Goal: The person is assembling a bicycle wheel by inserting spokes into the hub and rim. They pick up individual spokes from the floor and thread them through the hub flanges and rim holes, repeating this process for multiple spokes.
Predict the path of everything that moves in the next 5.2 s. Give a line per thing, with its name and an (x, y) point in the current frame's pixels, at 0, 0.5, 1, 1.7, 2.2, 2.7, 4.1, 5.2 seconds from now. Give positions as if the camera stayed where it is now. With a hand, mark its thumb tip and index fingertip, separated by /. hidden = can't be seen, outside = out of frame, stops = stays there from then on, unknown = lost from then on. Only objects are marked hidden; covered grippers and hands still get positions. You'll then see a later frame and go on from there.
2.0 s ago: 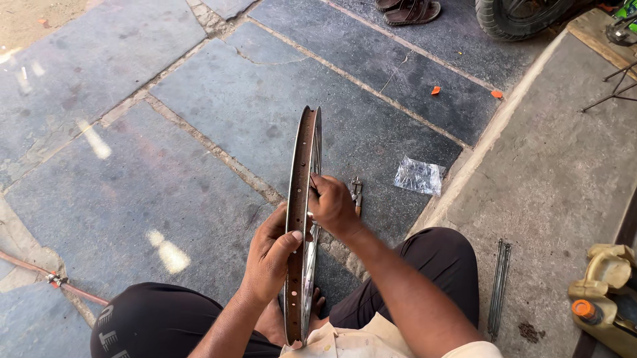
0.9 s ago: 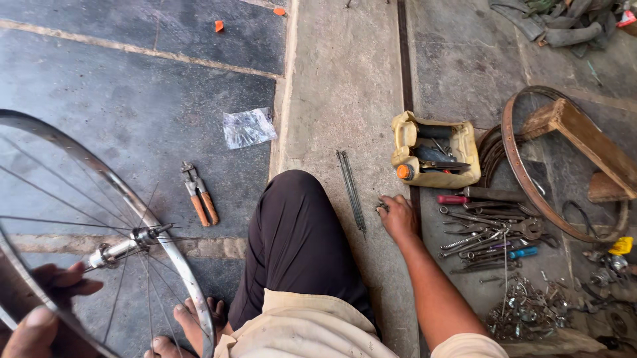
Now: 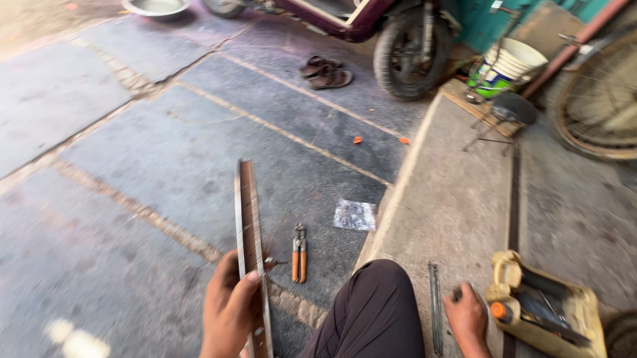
bicycle wheel with rusty rim: (253, 264) (255, 275) (248, 277) (242, 282) (237, 281) (240, 277) (244, 272) (244, 268)
left hand: (255, 273)/(256, 253) (273, 278)/(273, 257) (270, 279)/(270, 256) (249, 273)/(265, 261) (247, 276)/(262, 268) (245, 272)/(255, 258) (242, 268)/(255, 256) (242, 268)/(255, 259)
right hand: (446, 291)/(455, 287) (275, 254)/(276, 247) (264, 252)/(267, 246) (246, 275)/(252, 264) (245, 283)/(245, 274) (239, 282)/(243, 270) (236, 273)/(240, 265) (237, 274)/(236, 264)

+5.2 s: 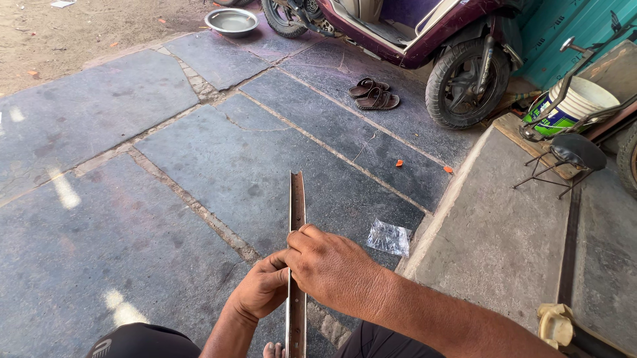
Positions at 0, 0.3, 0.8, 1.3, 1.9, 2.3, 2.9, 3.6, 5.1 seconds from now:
bicycle wheel with rusty rim: (297, 266) (297, 266) (296, 266) (296, 266) (278, 265) (275, 276) (268, 263) (309, 280) (303, 273)
left hand: (291, 267)/(303, 261) (290, 266)/(302, 260) (291, 267)/(302, 261) (290, 266)/(302, 261) (269, 170)/(269, 190) (262, 210)/(272, 213) (285, 334)/(289, 335) (310, 262)/(313, 246) (307, 262)/(314, 254)
right hand: (294, 270)/(293, 261) (294, 268)/(294, 261) (292, 268)/(293, 261) (295, 268)/(298, 264) (279, 325)/(280, 288) (474, 326)/(478, 321) outside (405, 270)/(405, 260) (308, 265)/(311, 252)

